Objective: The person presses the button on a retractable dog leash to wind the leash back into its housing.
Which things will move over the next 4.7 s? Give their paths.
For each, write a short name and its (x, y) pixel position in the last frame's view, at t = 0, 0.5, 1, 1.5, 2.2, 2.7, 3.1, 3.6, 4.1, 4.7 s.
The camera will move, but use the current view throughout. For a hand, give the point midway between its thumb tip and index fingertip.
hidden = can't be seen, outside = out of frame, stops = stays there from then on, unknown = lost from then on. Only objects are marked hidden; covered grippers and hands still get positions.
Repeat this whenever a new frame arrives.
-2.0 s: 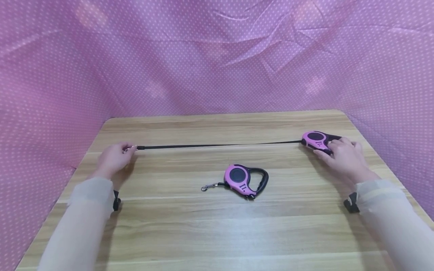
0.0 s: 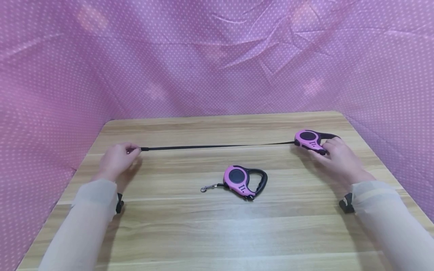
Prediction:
pink and black retractable dog leash: (314, 141) (312, 141) (309, 141) (306, 140) (301, 140) (298, 140) (295, 139) (293, 139) (290, 140) (286, 140)
left hand: (137, 148) (139, 148) (141, 148) (145, 148) (149, 146) (151, 146) (153, 146) stops
right hand: (312, 154) (310, 153) (308, 154) (306, 154) (301, 154) (298, 153) (296, 154) (293, 153) (292, 153) (288, 154)

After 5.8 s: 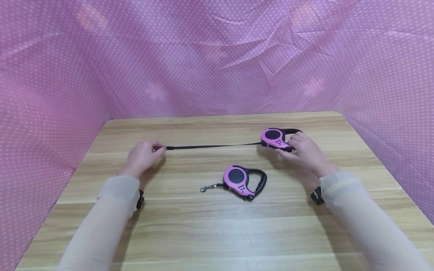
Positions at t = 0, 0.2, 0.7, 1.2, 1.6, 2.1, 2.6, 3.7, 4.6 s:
pink and black retractable dog leash: (279, 139) (277, 139) (273, 138) (269, 138) (267, 138) (266, 137) (265, 137) (261, 136) (257, 136)
left hand: (162, 147) (163, 147) (168, 146) (170, 146) (173, 146) (177, 145) (180, 142) (189, 143) (198, 145)
right hand: (281, 153) (280, 153) (275, 152) (272, 153) (270, 152) (268, 151) (267, 149) (262, 149) (258, 149)

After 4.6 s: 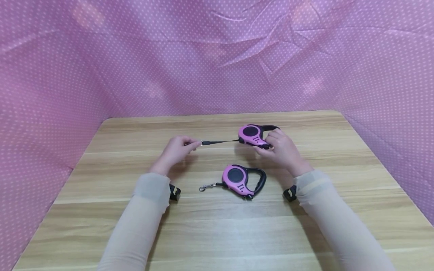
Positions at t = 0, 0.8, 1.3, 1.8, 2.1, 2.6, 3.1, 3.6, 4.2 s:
pink and black retractable dog leash: (256, 135) (253, 136) (251, 137) (250, 138) (249, 137) (247, 137) (248, 140) (248, 144) (248, 146)
left hand: (197, 144) (204, 144) (207, 144) (209, 146) (211, 146) (214, 147) (215, 151) (215, 154) (213, 154)
right hand: (258, 149) (255, 149) (253, 149) (251, 150) (251, 150) (249, 149) (249, 152) (249, 155) (248, 158)

